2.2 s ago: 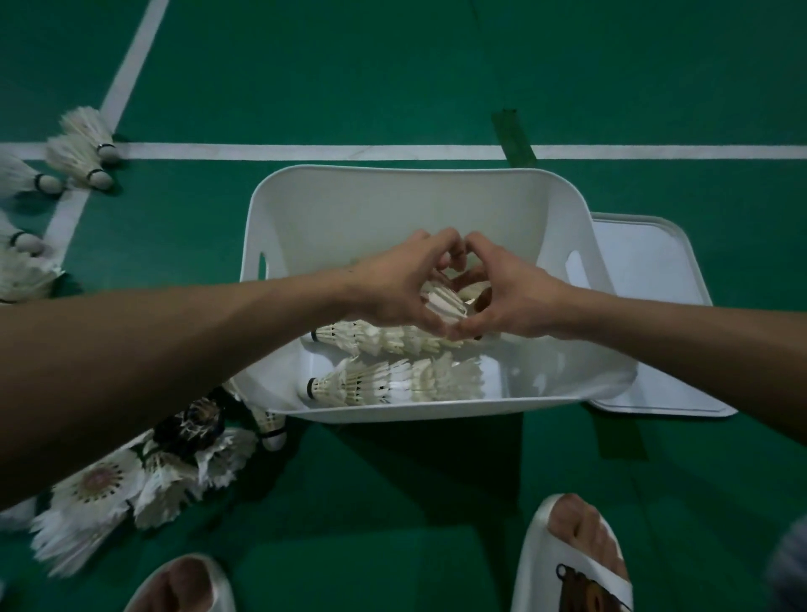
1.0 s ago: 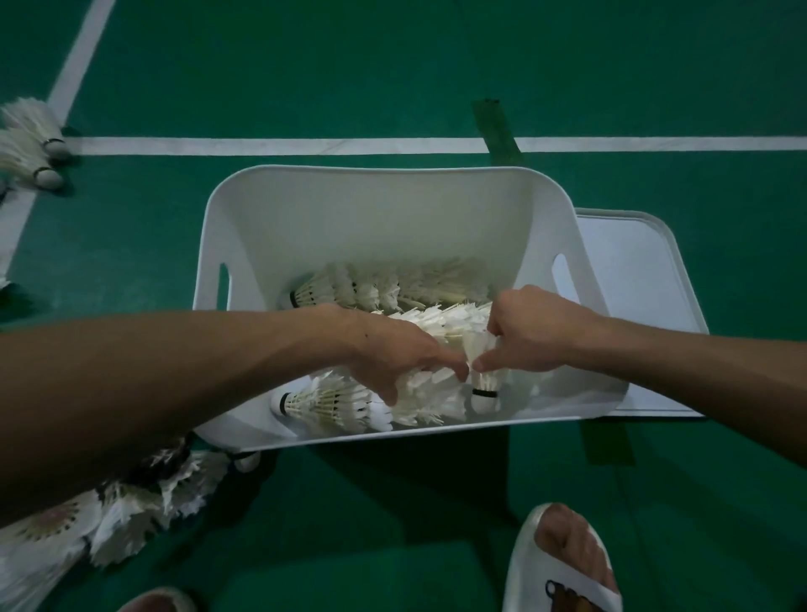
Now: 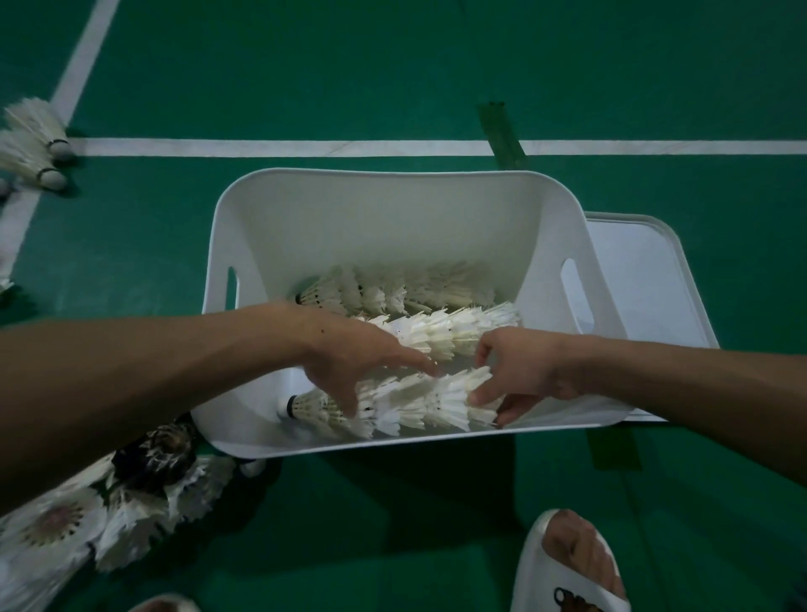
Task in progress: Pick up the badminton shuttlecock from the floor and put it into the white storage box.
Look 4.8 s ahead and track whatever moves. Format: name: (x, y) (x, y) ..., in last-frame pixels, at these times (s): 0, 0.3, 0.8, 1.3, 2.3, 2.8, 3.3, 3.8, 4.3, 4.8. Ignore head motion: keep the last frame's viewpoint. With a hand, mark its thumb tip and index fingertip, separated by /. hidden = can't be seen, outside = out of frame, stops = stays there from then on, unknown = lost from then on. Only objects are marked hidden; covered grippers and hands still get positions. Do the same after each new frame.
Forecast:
white feather shuttlecock: hidden hidden hidden hidden outside outside (66, 286) (82, 307) (2, 216) (92, 187)
white feather shuttlecock: hidden hidden hidden hidden (108, 373) (108, 373) (108, 373) (107, 366) outside (17, 120)
left hand: (358, 416)/(444, 366) (355, 401)/(452, 366) (373, 403)/(451, 354) (317, 288)/(334, 232) outside outside (65, 280)/(93, 274) (108, 362)/(100, 346) outside (94, 171)/(82, 137)
right hand: (475, 402)/(474, 372) (486, 407)/(464, 371) (486, 412)/(486, 367) (352, 311)/(356, 260) (33, 269)/(36, 233) (84, 251)/(91, 224) (86, 271)/(95, 249) (114, 244)/(120, 234) (23, 233)/outside (95, 204)/(120, 150)

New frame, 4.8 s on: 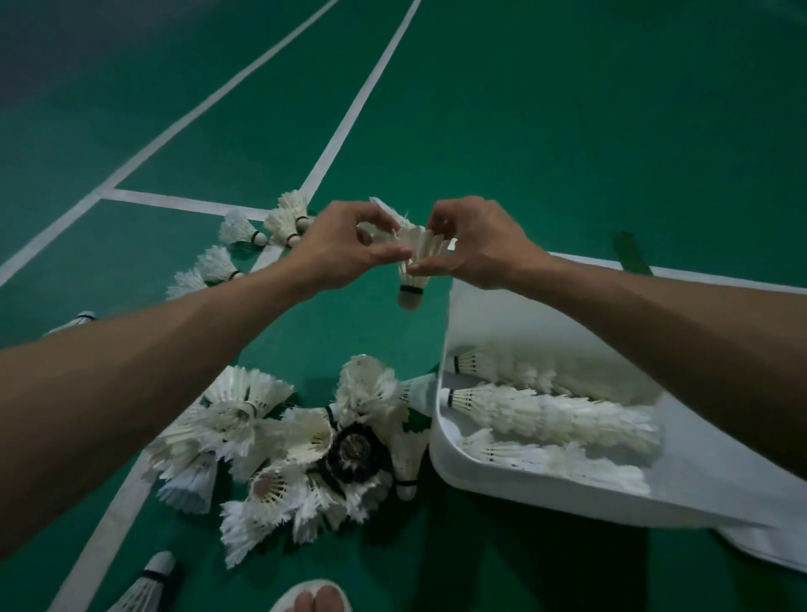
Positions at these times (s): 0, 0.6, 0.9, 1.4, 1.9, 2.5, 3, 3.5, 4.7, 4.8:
white feather shuttlecock: (416, 262) (615, 347) (654, 385) (654, 389) (667, 409) (658, 467) (647, 480) (670, 482) stops
white feather shuttlecock: (385, 221) (536, 309) (532, 411) (544, 462) (522, 428) (508, 437) (542, 426) (548, 405) (530, 385) (526, 382)
left hand: (412, 252)/(403, 232) (533, 300)/(565, 275) (553, 389)/(612, 388) (603, 458)/(669, 478) (579, 432)/(623, 442) (552, 423)/(609, 426) (560, 415)/(603, 400) (553, 396)/(577, 380) (521, 405)/(539, 354) (516, 405)/(534, 356)
right hand: (407, 271)/(427, 243) (585, 337)/(575, 318) (638, 380)/(621, 355) (643, 392)/(625, 367) (651, 402)/(636, 381) (658, 486)/(617, 457) (655, 497)/(622, 461) (650, 495)/(651, 461) (536, 414)/(536, 348) (534, 406)/(532, 348)

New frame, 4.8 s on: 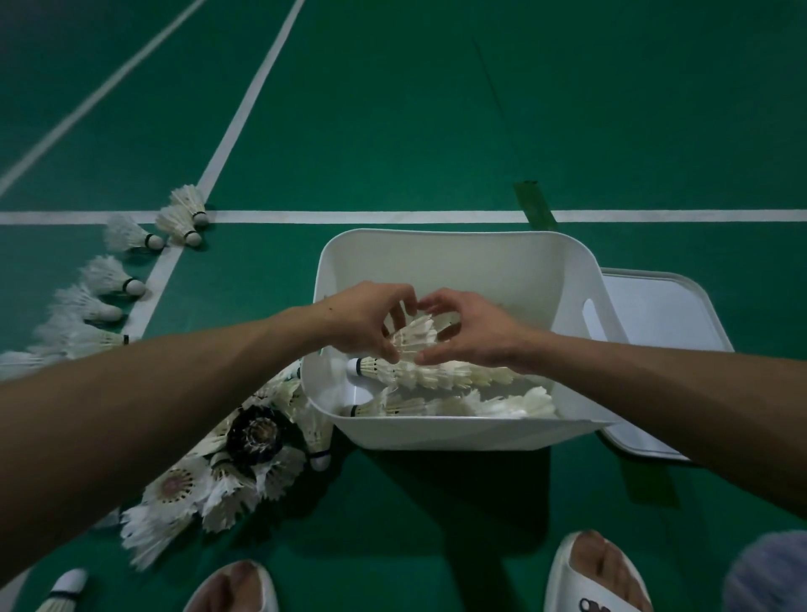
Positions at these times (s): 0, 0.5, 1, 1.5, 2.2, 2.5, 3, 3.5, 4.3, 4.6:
white feather shuttlecock: (414, 338) (398, 351) (375, 373) (363, 375) stops
white feather shuttlecock: hidden hidden (264, 371) (264, 371) (224, 338) (189, 303) (210, 303) (251, 295) (259, 287) (259, 290)
white feather shuttlecock: hidden hidden hidden hidden hidden (235, 360) (235, 360) (235, 360) (231, 339) (258, 352)
left hand: (402, 361)/(417, 312) (396, 334)/(405, 294) (348, 289)/(350, 264) (274, 354)/(280, 333) (230, 350)/(226, 310) (205, 323)/(195, 289) (207, 307)/(216, 291) (256, 356)/(256, 316) (225, 317)/(212, 321) (241, 334)/(254, 336)
right hand: (410, 359)/(413, 304) (400, 363)/(405, 324) (368, 397)/(374, 348) (341, 379)/(352, 334) (263, 297)/(271, 264) (196, 330)/(200, 277) (209, 326)/(193, 282) (249, 307)/(248, 271) (260, 290)/(255, 261) (259, 295)/(257, 265)

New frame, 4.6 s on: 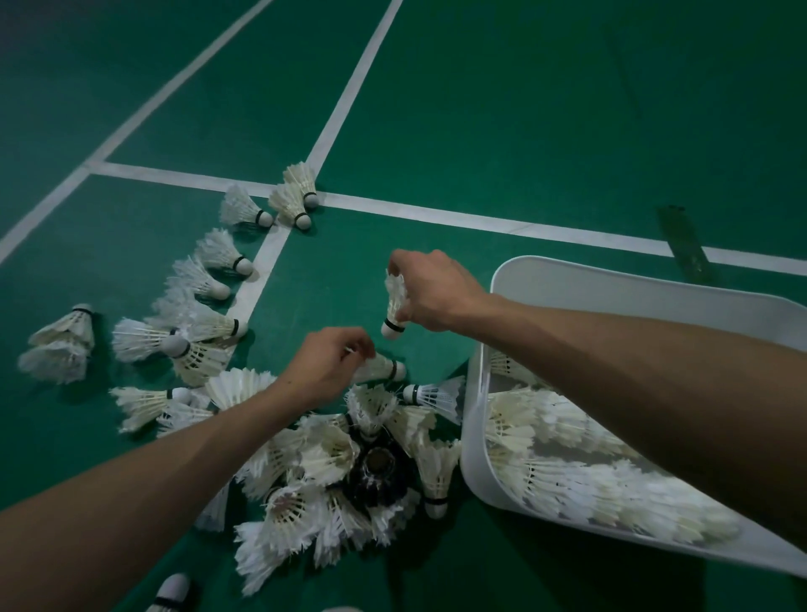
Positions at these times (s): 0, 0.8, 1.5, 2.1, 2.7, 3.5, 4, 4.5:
white feather shuttlecock: (396, 304) (403, 310) (522, 259) (613, 372) (533, 414) (540, 430) stops
white feather shuttlecock: (377, 368) (382, 363) (394, 217) (532, 238) (545, 249) (570, 291) (571, 314) (564, 315)
white feather shuttlecock: (371, 409) (377, 394) (436, 257) (553, 291) (560, 304) (567, 333) (573, 361) (578, 406)
left hand: (364, 347)/(376, 350) (383, 380)/(379, 379) (434, 242)/(418, 263) (556, 277)/(540, 286) (564, 298)/(542, 287) (591, 335)/(562, 302) (608, 351)/(576, 324) (548, 325)/(567, 304)
right hand: (396, 310)/(396, 274) (402, 301)/(389, 255) (530, 251)/(519, 219) (616, 382)/(612, 343) (522, 414)/(528, 376) (565, 408)/(581, 379) (582, 362)/(587, 338) (580, 413)/(590, 407)

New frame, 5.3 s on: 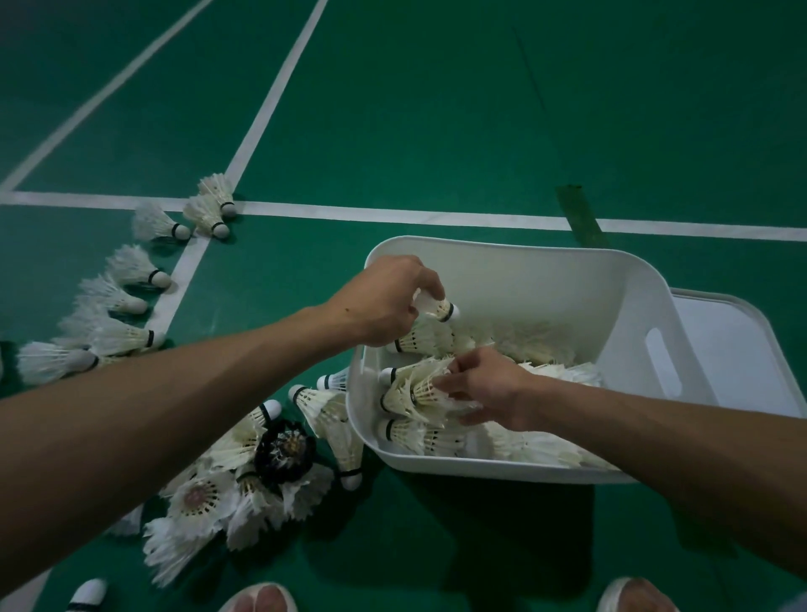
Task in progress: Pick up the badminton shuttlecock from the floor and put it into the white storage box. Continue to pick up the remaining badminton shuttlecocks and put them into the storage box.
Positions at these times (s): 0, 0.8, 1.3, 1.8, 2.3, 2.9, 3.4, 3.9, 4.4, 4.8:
white feather shuttlecock: (435, 307) (476, 331) (510, 337) (478, 385) (461, 389) (458, 387) (450, 394) hidden hidden hidden
left hand: (412, 298)/(442, 288) (460, 311)/(496, 276) (407, 401)/(466, 336) (413, 396)/(456, 354) (435, 397)/(459, 363) (440, 390)/(462, 354) (433, 335)/(433, 302) (282, 344)/(284, 307) (192, 419)/(211, 369) (179, 427)/(210, 370)
right hand: (427, 385)/(447, 382) (467, 341)/(491, 276) (497, 338)/(513, 302) (467, 388)/(482, 351) (457, 409)/(465, 371) (446, 402)/(462, 358) (437, 358)/(458, 318) (270, 340)/(286, 298) (210, 416)/(217, 379) (206, 443)/(194, 411)

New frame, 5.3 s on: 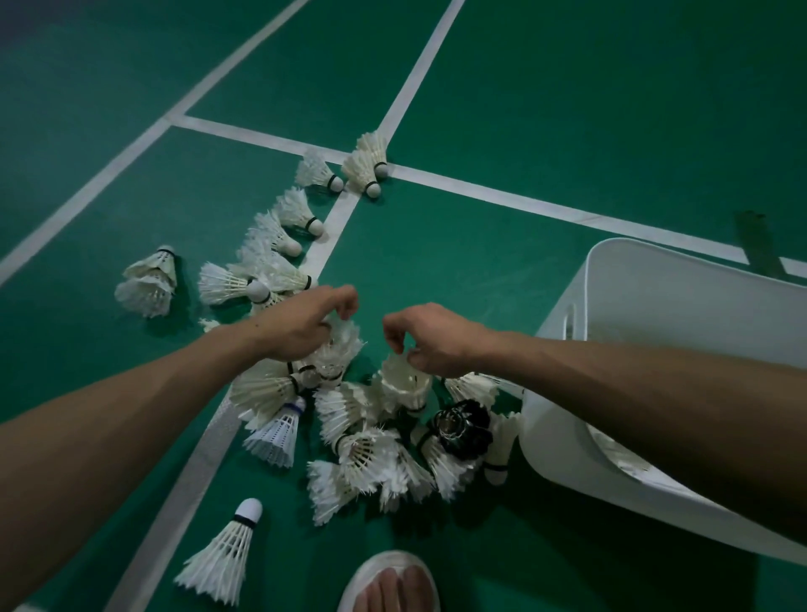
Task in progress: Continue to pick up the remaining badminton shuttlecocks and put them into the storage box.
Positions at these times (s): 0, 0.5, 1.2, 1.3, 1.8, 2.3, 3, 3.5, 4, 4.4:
cream feather shuttlecock: (405, 382) (394, 350) (409, 303) (413, 296) (464, 266) (502, 306) (470, 305) (488, 266) (716, 263) (738, 382)
white feather shuttlecock: (337, 347) (342, 345) (357, 281) (356, 261) (398, 243) (443, 305) (410, 308) (448, 234) (687, 194) (712, 247)
white feather shuttlecock: hidden hidden hidden hidden hidden (421, 410) (424, 389) (480, 315) (753, 333) (750, 360)
left hand: (326, 326)/(347, 324) (330, 353)/(350, 312) (342, 297)/(337, 273) (343, 280)/(338, 266) (397, 265)/(398, 236) (452, 353)/(449, 290) (411, 385)/(421, 324) (453, 308)/(442, 216) (675, 320)/(678, 166) (702, 347)/(721, 224)
right hand: (418, 347)/(396, 351) (402, 328)/(407, 335) (421, 293)/(430, 299) (427, 284)/(433, 282) (502, 250)/(496, 236) (538, 300)/(528, 281) (503, 295)/(481, 276) (522, 284)/(516, 237) (787, 302)/(796, 236) (788, 406)/(789, 363)

